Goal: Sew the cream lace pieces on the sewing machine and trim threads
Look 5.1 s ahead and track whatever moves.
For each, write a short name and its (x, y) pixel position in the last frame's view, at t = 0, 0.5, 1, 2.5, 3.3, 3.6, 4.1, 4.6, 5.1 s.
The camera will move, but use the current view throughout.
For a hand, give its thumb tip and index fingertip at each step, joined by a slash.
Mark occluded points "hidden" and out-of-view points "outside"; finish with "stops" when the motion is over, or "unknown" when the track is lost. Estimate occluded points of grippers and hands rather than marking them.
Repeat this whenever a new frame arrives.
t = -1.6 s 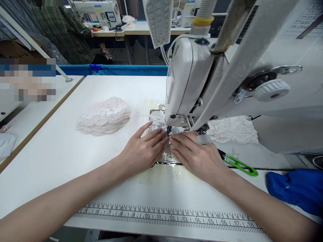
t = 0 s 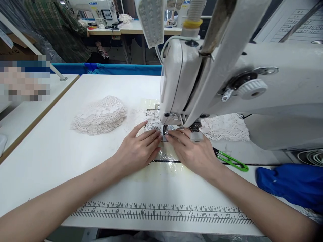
cream lace piece: (155, 124) (153, 120) (151, 150) (107, 109) (100, 111) stops
cream lace piece: hidden hidden hidden hidden (215, 122) (182, 150) (152, 176) (155, 175) (153, 172)
green thread snips: (230, 160) (230, 160) (230, 160) (230, 160) (230, 160) (230, 160) (224, 157) (238, 156) (238, 156)
left hand: (160, 146)/(165, 138) (158, 141)/(160, 131) (142, 140)/(141, 148) (93, 99)/(99, 97) (136, 157)/(155, 148) (168, 170)/(182, 148) (162, 161)/(151, 168) (163, 159)/(159, 164) (152, 150)/(158, 149)
right hand: (178, 140)/(168, 136) (179, 140)/(172, 134) (164, 157)/(157, 135) (123, 105)/(122, 99) (211, 135)/(208, 139) (191, 164)/(184, 166) (224, 166)/(214, 161) (181, 161)/(176, 144) (165, 155)/(164, 151)

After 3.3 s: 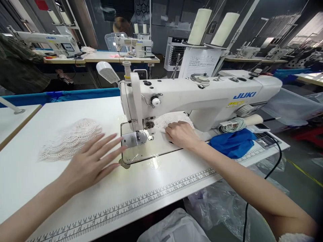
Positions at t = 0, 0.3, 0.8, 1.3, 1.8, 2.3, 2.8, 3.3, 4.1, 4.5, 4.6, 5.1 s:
cream lace piece: (171, 122) (150, 145) (131, 172) (134, 171) (133, 169) (134, 171) (132, 171) (134, 174) (131, 186) (138, 168) (140, 168) (141, 157)
green thread snips: (189, 146) (189, 146) (182, 144) (187, 139) stops
left hand: (116, 161)/(128, 147) (144, 164)/(149, 143) (137, 157)/(131, 167) (138, 156)/(137, 163) (129, 153)/(134, 152) (132, 155)/(134, 154) (131, 157)/(132, 157) (131, 161)/(138, 157) (137, 166)/(138, 171) (131, 156)/(136, 152) (132, 160)/(137, 157) (138, 157)/(142, 149)
right hand: (170, 131)/(170, 135) (158, 153)/(154, 156) (179, 148)/(174, 147) (150, 152)/(146, 143) (139, 153)/(138, 151) (142, 155)/(136, 153) (144, 155)/(138, 155) (142, 168)/(142, 168) (141, 160)/(140, 165) (139, 146)/(139, 149) (139, 145)/(140, 149) (149, 140)/(150, 137)

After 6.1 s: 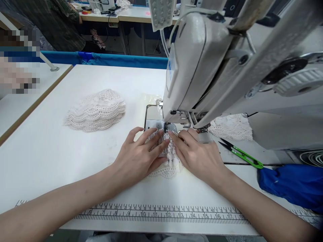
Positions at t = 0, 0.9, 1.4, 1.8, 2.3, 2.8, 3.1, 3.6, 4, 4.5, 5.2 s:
cream lace piece: (168, 153) (168, 148) (165, 146) (169, 142) (171, 137) (166, 143) (166, 141) (165, 136) (165, 134) (165, 137) (164, 133)
left hand: (167, 155)/(169, 141) (166, 151)/(168, 136) (156, 171)/(157, 164) (151, 139)/(160, 145) (169, 140)/(156, 154) (162, 157)/(170, 149) (161, 154)/(170, 147) (161, 145)/(169, 137) (163, 137)/(166, 142) (163, 148)/(165, 146) (161, 148)/(168, 142)
right hand: (178, 143)/(172, 133) (181, 140)/(171, 128) (179, 163)/(176, 158) (176, 149)/(174, 145) (182, 139)/(177, 141) (181, 153)/(172, 152) (181, 150)/(171, 150) (179, 140)/(171, 139) (174, 138)/(170, 137) (173, 144)/(170, 143) (174, 143)/(169, 143)

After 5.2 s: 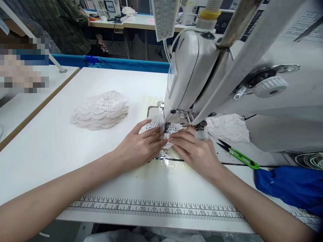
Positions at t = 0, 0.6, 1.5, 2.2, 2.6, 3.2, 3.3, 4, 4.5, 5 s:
cream lace piece: (165, 132) (161, 128) (159, 118) (159, 115) (167, 147) (168, 150) (169, 150) (169, 151) (172, 143) (169, 143)
left hand: (162, 146)/(169, 141) (162, 151)/(168, 144) (164, 145)/(168, 135) (161, 139)/(164, 129) (158, 139)/(160, 137) (166, 151)/(167, 138) (165, 151)/(167, 138) (166, 149)/(167, 137) (161, 152)/(165, 148) (160, 150)/(167, 142)
right hand: (174, 142)/(170, 142) (172, 146)/(169, 139) (172, 140)/(170, 131) (171, 139)/(172, 130) (184, 141)/(171, 139) (179, 142)/(170, 135) (179, 142)/(170, 135) (179, 141)/(171, 132) (169, 157)/(171, 143) (178, 152)/(169, 151)

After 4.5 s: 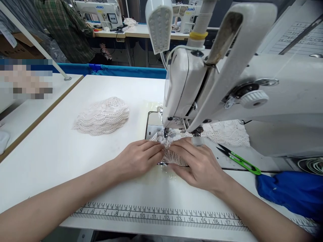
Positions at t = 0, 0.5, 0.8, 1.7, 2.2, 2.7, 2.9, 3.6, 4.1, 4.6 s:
cream lace piece: (171, 148) (168, 149) (168, 148) (167, 145) (167, 141) (164, 135) (163, 135) (160, 128) (158, 122) (155, 126)
left hand: (160, 157)/(164, 153) (159, 155)/(166, 148) (160, 156)/(166, 148) (158, 150)/(167, 144) (158, 148)/(165, 143) (159, 148)/(165, 142) (162, 156)/(166, 148) (162, 151)/(165, 140) (164, 147)/(166, 136) (161, 153)/(165, 151)
right hand: (168, 163)/(170, 149) (177, 157)/(168, 156) (178, 156)/(169, 155) (178, 150)/(168, 150) (178, 149)/(168, 149) (180, 148)/(168, 145) (177, 151)/(169, 149) (171, 149)/(168, 143) (173, 145)/(172, 138) (186, 140)/(177, 138)

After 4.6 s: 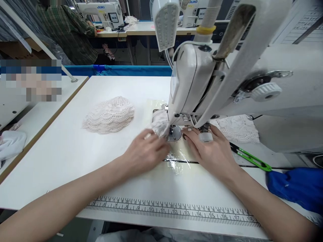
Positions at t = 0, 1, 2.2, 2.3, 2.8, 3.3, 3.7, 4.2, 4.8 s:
cream lace piece: (160, 124) (164, 154) (162, 164) (161, 161) (161, 164) (160, 165) (164, 166) (160, 164) (163, 150)
left hand: (168, 150)/(171, 147) (170, 146)/(169, 145) (169, 157)/(163, 152) (164, 153)/(159, 155) (159, 152)/(161, 159) (158, 152)/(160, 161) (167, 158)/(173, 154) (169, 157)/(166, 156) (172, 161)/(175, 150)
right hand: (192, 137)/(183, 135) (171, 156)/(173, 153) (176, 152)/(177, 148) (177, 153)/(177, 151) (185, 154)/(178, 159) (182, 158)/(175, 158) (187, 173)/(174, 175) (175, 152)/(172, 156) (180, 140)/(176, 143)

